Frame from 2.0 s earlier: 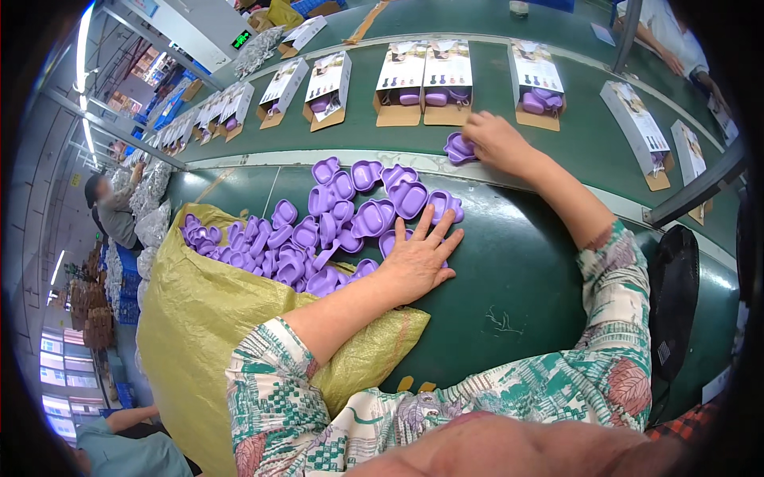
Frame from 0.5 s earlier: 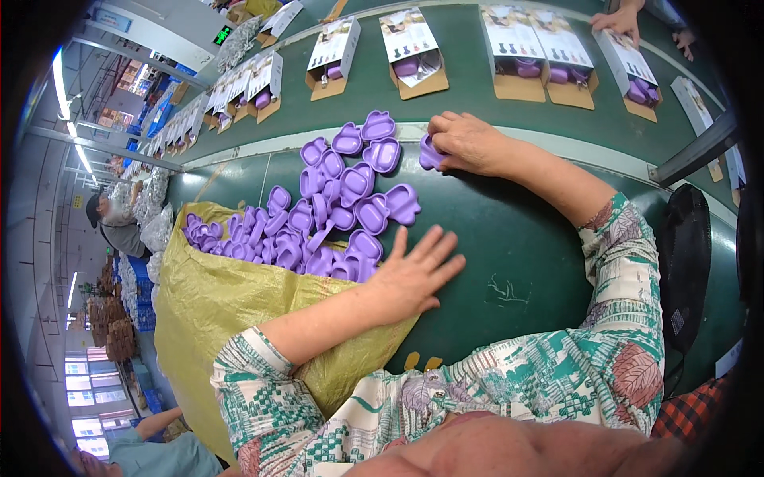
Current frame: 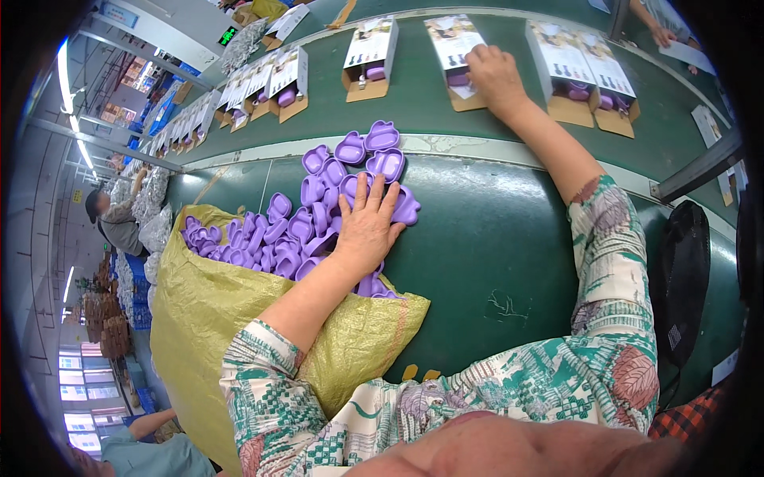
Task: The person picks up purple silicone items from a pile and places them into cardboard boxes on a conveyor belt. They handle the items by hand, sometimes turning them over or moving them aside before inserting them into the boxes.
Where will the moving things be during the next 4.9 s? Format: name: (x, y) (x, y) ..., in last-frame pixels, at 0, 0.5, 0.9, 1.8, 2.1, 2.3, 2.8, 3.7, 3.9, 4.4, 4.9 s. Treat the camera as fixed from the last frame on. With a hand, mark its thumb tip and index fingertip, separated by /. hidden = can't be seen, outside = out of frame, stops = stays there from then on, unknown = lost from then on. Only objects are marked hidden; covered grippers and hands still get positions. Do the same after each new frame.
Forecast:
purple silicone tray: (382, 136) (376, 135) (430, 77) hidden hidden hidden hidden hidden hidden hidden hidden
purple silicone tray: (384, 165) (384, 165) (384, 165) (395, 127) (421, 68) (431, 69) hidden hidden hidden hidden hidden
purple silicone tray: (350, 148) (350, 148) (350, 148) (350, 148) (343, 144) (339, 134) (461, 125) (461, 125) (461, 125) (504, 133) hidden
purple silicone tray: (405, 206) (405, 206) (405, 206) (405, 206) (413, 177) (415, 155) (400, 166) (523, 75) stops
purple silicone tray: (356, 188) (356, 188) (356, 188) (356, 188) (360, 162) (361, 146) (386, 130) (471, 104) (481, 94) (510, 81) hidden
left hand: (397, 228)/(393, 185) (396, 228)/(392, 185) (397, 228)/(391, 186) (393, 227)/(390, 185) (405, 195)/(404, 157) (415, 173)/(404, 135) (385, 162)/(365, 136) (394, 168)/(380, 142) (395, 168)/(379, 142) (396, 168)/(381, 142) (401, 167)/(385, 141)
right hand: (463, 77)/(463, 68) (392, 144)/(387, 139) (439, 85)/(435, 83) (407, 132)/(406, 127) (433, 79)/(431, 76) (445, 69)/(442, 66) (422, 171)/(418, 153) (477, 118)/(479, 106) (489, 108)/(491, 102) (510, 146)/(516, 138) (497, 58)/(494, 52)

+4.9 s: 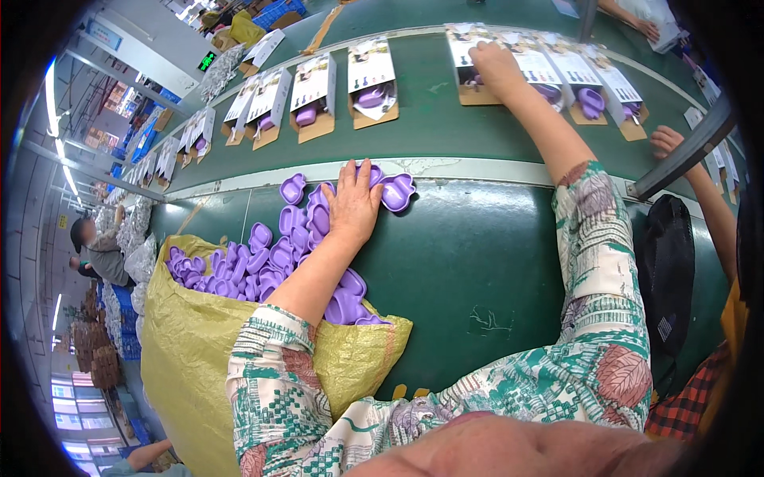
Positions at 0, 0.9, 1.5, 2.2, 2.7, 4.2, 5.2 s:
purple silicone tray: (398, 191) (435, 93) hidden hidden hidden hidden hidden
purple silicone tray: (371, 176) (388, 166) (406, 127) hidden hidden hidden hidden
purple silicone tray: (292, 188) (292, 188) (292, 188) (275, 190) (302, 162) (378, 90) hidden
purple silicone tray: hidden (331, 175) (358, 186) (400, 177) hidden hidden hidden
purple silicone tray: hidden (315, 210) (328, 215) (349, 179) (349, 179) hidden hidden
purple silicone tray: hidden hidden (343, 234) (357, 204) (379, 183) (387, 178) hidden
purple silicone tray: hidden (284, 221) (284, 221) (304, 204) (335, 179) (352, 167) (352, 167)
purple silicone tray: hidden hidden hidden hidden hidden (329, 209) (347, 186)
purple silicone tray: hidden hidden hidden hidden hidden (308, 248) (309, 192)
left hand: (381, 187)/(364, 162) (399, 181)/(384, 145) (355, 207)/(337, 173) (332, 217)/(306, 190) (361, 194)/(336, 167) (326, 311)/(325, 262) (334, 212)/(328, 186)
right hand: (472, 71)/(469, 64) (439, 93)/(439, 86) (425, 134)/(420, 131) (415, 187)/(412, 180) (446, 83)/(443, 78) (397, 89)/(393, 86) (406, 76)/(405, 71)

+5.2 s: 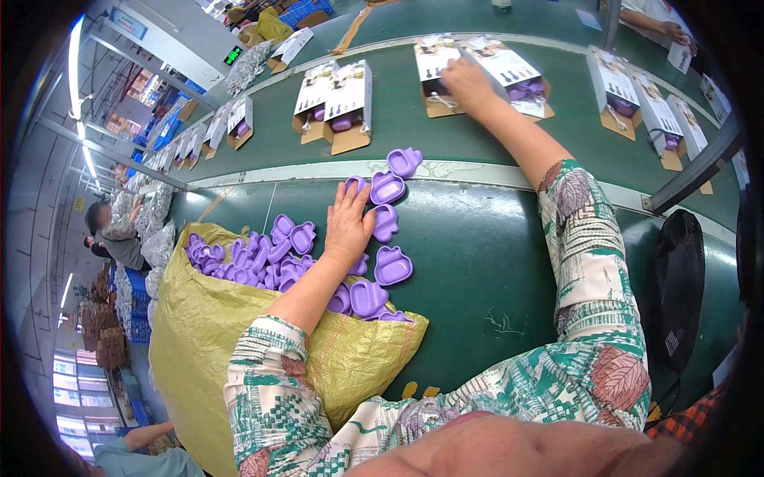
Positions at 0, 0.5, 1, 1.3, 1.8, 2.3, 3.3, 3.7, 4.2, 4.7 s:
purple silicone tray: (387, 187) (388, 187) (388, 187) (397, 185) (435, 108) hidden hidden hidden hidden hidden
purple silicone tray: (356, 187) (340, 193) stops
purple silicone tray: (384, 222) (386, 225) (386, 225) (386, 225) (386, 225) (380, 225) (404, 108) (432, 96) stops
purple silicone tray: (393, 265) (393, 265) (393, 265) (393, 265) (393, 265) (393, 265) (393, 265) (399, 255) (404, 233) (410, 218)
purple silicone tray: hidden hidden hidden hidden hidden hidden (385, 223) (392, 183) stops
purple silicone tray: hidden hidden hidden hidden hidden hidden (358, 208) (364, 177) stops
left hand: (372, 213)/(367, 187) (371, 212)/(365, 186) (374, 213)/(368, 187) (382, 215)/(377, 189) (381, 217)/(378, 192) (344, 185)/(338, 173) (398, 244)/(382, 206) (397, 288)/(398, 242) (400, 261)/(400, 221) (405, 245)/(405, 207)
right hand: (447, 83)/(446, 78) (411, 173)/(407, 160) (403, 171)/(398, 158) (417, 190)/(414, 186) (447, 109)/(446, 105) (407, 232)/(395, 219) (418, 122)/(416, 111) (393, 155)/(383, 149) (403, 172)/(414, 159) (399, 107)/(400, 105)

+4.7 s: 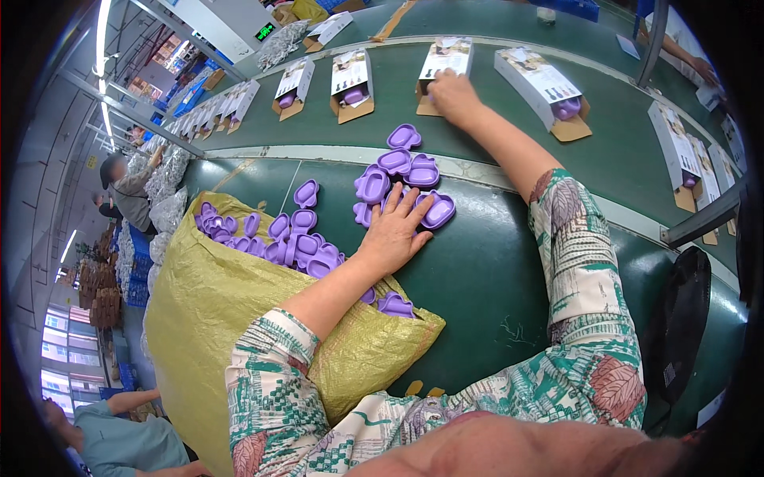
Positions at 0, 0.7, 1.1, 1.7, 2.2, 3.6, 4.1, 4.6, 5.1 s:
purple silicone tray: (403, 137) (452, 141) (436, 117) hidden hidden hidden hidden hidden hidden
purple silicone tray: (395, 162) (395, 162) (395, 162) (395, 162) (395, 162) (403, 147) (396, 99) hidden hidden
purple silicone tray: (374, 186) (374, 186) (374, 186) (374, 186) (374, 186) (374, 186) (374, 186) (374, 186) (391, 121)
right hand: (436, 96)/(436, 94) (469, 147)/(465, 143) (456, 125)/(452, 121) (460, 104)/(456, 99) (435, 187)/(432, 178) (417, 156)/(416, 151) (407, 104)/(405, 101) (406, 136)/(395, 131) (400, 128)/(396, 126)

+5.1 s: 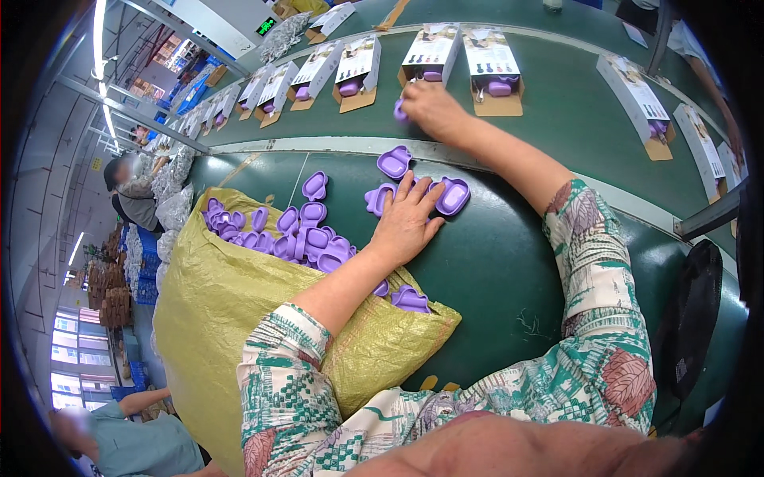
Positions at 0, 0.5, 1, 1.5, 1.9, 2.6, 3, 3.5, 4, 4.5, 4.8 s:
purple silicone tray: (451, 196) (451, 196) (447, 141) hidden hidden hidden hidden hidden hidden hidden hidden
purple silicone tray: (395, 162) (395, 162) (395, 162) (395, 162) (389, 166) (469, 78) (641, 130) stops
purple silicone tray: (378, 199) (378, 199) (378, 199) (378, 199) (378, 199) (378, 199) (396, 161) (403, 163) (403, 157) stops
purple silicone tray: hidden hidden hidden hidden hidden hidden (437, 197) (461, 190) (461, 190) (452, 171) (474, 80)
purple silicone tray: hidden hidden hidden hidden hidden hidden hidden (414, 204) (426, 185) stops
left hand: (438, 223)/(441, 186) (438, 222)/(438, 184) (431, 219)/(428, 177) (433, 220)/(432, 182) (433, 219)/(433, 185) (433, 220)/(435, 187) (435, 164)/(430, 136) (420, 241)/(420, 195) (429, 207)/(425, 169) (422, 200)/(406, 166) (422, 199)/(407, 166)
right hand: (410, 116)/(406, 114) (457, 87)/(455, 83) (458, 159)/(451, 149) (461, 74)/(459, 71) (408, 165)/(403, 163) (469, 74)/(467, 68) (473, 152)/(457, 142) (451, 167)/(449, 158) (520, 91)/(520, 83) (454, 186)/(453, 172) (478, 84)/(478, 79)

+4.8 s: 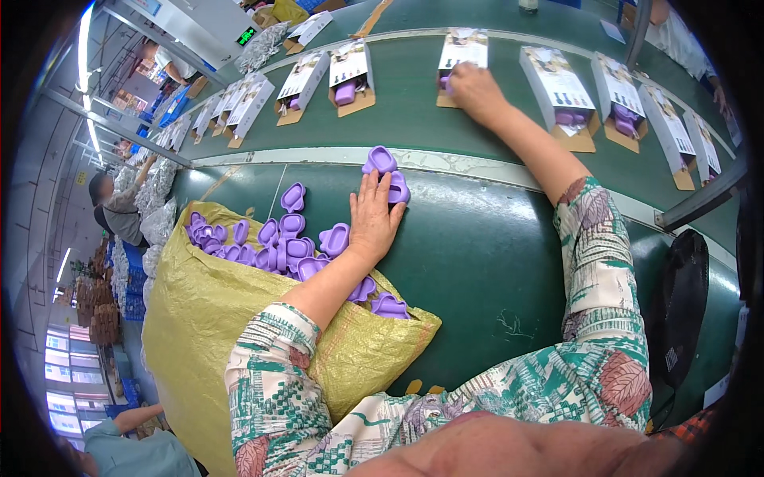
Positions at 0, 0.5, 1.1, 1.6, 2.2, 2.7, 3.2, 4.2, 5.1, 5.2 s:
purple silicone tray: (398, 188) (398, 188) (397, 190) (385, 190) (404, 128) hidden hidden hidden hidden hidden
purple silicone tray: (292, 197) (292, 197) (292, 197) (292, 197) (317, 196) (418, 177) (411, 164) hidden hidden hidden
purple silicone tray: hidden hidden (291, 224) (291, 224) (321, 202) (358, 177) (363, 162) stops
purple silicone tray: hidden hidden hidden hidden hidden hidden (385, 193) (429, 156) hidden hidden
purple silicone tray: hidden hidden hidden hidden (349, 234) (349, 234) (349, 234) (413, 193) (396, 205) (405, 203)
purple silicone tray: hidden hidden hidden hidden hidden hidden (328, 232) (396, 172) (407, 172) (407, 172)
purple silicone tray: hidden hidden hidden hidden hidden hidden (323, 265) (384, 207) stops
left hand: (400, 206)/(383, 173) (401, 206)/(387, 172) (391, 207)/(387, 174) (378, 208)/(371, 168) (323, 201)/(303, 185) (422, 194)/(405, 158) (339, 282)/(317, 236) (401, 217)/(381, 176) (400, 209)/(373, 171) (401, 209)/(375, 171)
right hand: (453, 89)/(453, 83) (394, 174)/(385, 169) (433, 80)/(430, 76) (397, 204)/(395, 193) (416, 140)/(414, 134) (457, 94)/(453, 87) (424, 184)/(421, 178) (447, 175)/(444, 165) (435, 206)/(433, 194) (440, 203)/(440, 191)

